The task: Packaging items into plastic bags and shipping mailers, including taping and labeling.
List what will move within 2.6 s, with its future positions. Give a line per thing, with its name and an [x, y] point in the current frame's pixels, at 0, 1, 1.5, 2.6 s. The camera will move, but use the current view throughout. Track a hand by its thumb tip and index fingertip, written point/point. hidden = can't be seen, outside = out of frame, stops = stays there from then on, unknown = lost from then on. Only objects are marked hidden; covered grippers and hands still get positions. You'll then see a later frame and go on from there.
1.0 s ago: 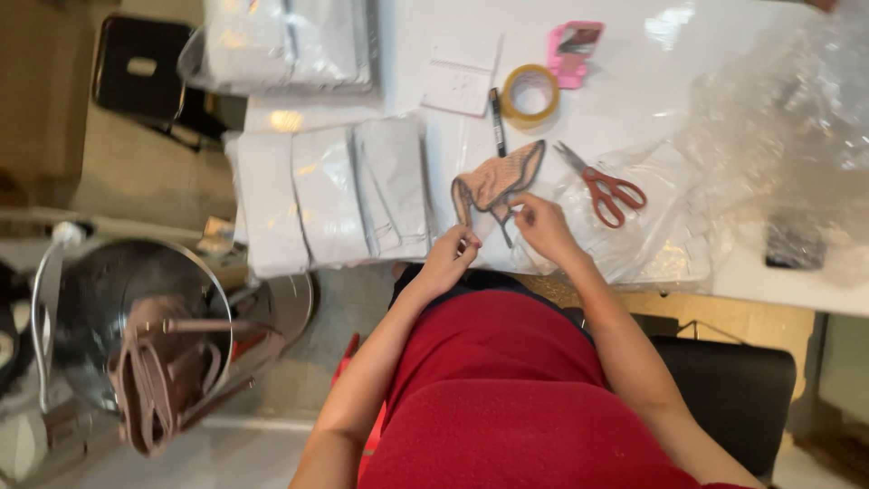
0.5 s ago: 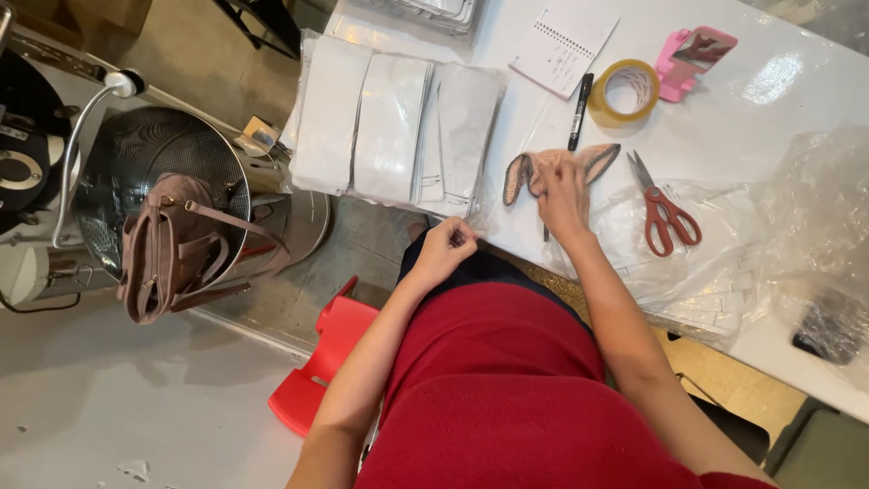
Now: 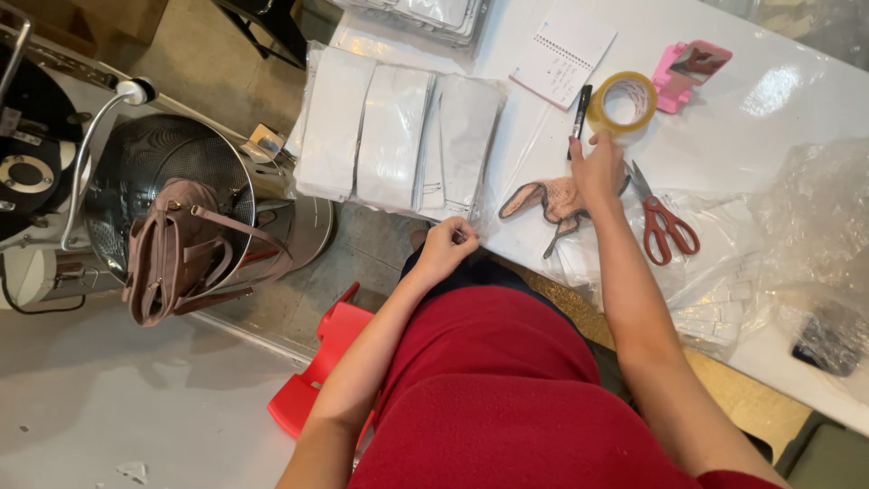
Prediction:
black marker pen: [578, 121] [449, 162] [334, 157] [483, 95]
plastic-wrapped pack of white pouches: [398, 136] [349, 130] [286, 102] [286, 102]
left hand: [475, 242]/[472, 240] [323, 135]/[282, 134] [344, 195]/[343, 215] [313, 205]/[320, 205]
right hand: [571, 148]/[590, 147] [476, 139]/[467, 151] [344, 156]/[350, 183] [494, 81]/[486, 96]

